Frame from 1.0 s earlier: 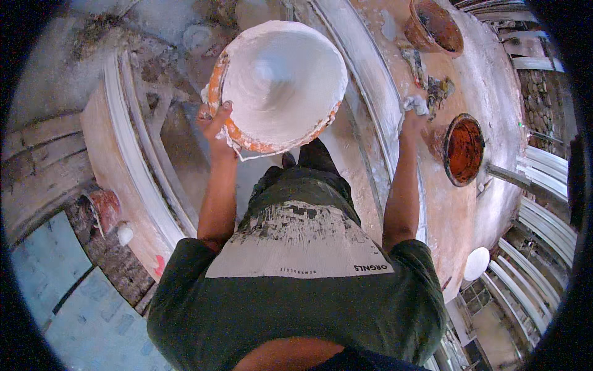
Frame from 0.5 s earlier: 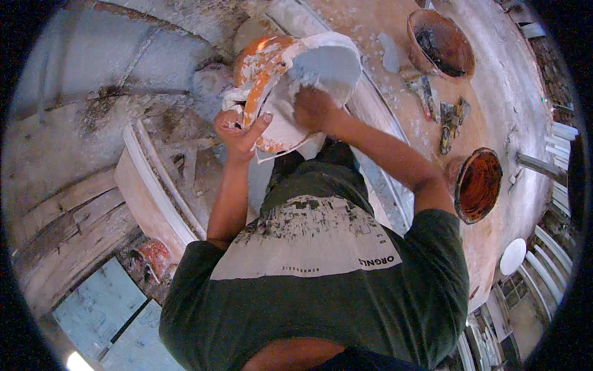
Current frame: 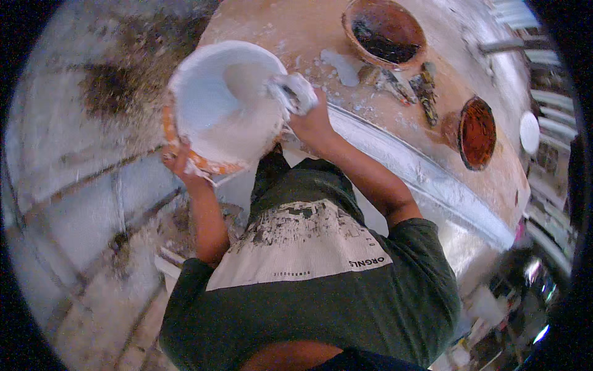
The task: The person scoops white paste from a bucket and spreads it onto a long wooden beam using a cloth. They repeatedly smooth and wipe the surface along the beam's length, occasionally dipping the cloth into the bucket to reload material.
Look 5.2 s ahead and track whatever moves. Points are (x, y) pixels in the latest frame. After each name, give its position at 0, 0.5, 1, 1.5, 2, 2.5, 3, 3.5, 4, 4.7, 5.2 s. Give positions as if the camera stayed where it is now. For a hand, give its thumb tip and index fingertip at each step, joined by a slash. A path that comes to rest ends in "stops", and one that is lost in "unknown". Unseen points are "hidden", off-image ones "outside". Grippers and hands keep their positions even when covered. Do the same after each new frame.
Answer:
orange bucket coated with white paste: (227, 107) (263, 10) (265, 4) (265, 4) (265, 4) (265, 4) (265, 4) (265, 4) (265, 4) hidden hidden
long flat paste-covered scraper: (340, 67) (340, 67) (333, 72) (207, 65) (201, 72) (201, 77) (207, 76) (232, 85) (239, 87) (380, 146) (452, 191)
small paste-soaked cloth: (293, 93) (370, 78) hidden hidden hidden hidden hidden hidden hidden hidden hidden
left hand: (187, 140)/(177, 130) (223, 5)/outside (206, 31)/(207, 30) (191, 71)/(186, 72) (191, 72)/(179, 70) (191, 83)/(192, 81) (210, 93)/(211, 94) (237, 104)/(235, 108) (234, 105)/(234, 104) (356, 154)/(352, 150) (433, 192)/(429, 188)
right hand: (275, 104)/(274, 87) (348, 90)/(352, 85) (353, 87)/(360, 82) (237, 61)/(232, 52) (228, 64)/(224, 57) (231, 68)/(228, 63) (225, 65)/(226, 61) (244, 75)/(248, 68) (250, 78)/(251, 72) (378, 127)/(377, 122) (449, 172)/(447, 167)

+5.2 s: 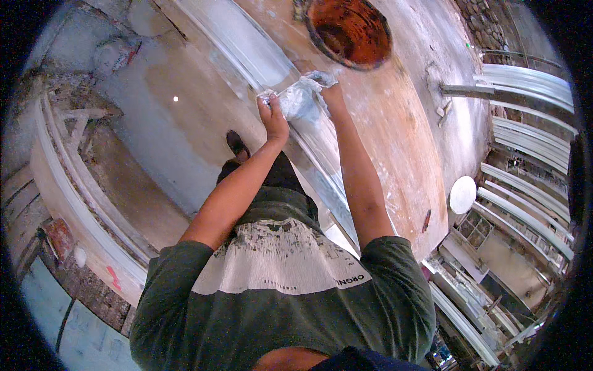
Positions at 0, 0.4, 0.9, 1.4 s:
long flat paste-covered scraper: (296, 92) (344, 165) (380, 218) (399, 253)
left hand: (272, 95)/(272, 94) (325, 173)/(318, 165) (368, 225)/(361, 217) (391, 259)/(386, 253)
right hand: (305, 81)/(306, 77) (353, 158)/(352, 152) (388, 215)/(389, 208) (406, 248)/(406, 242)

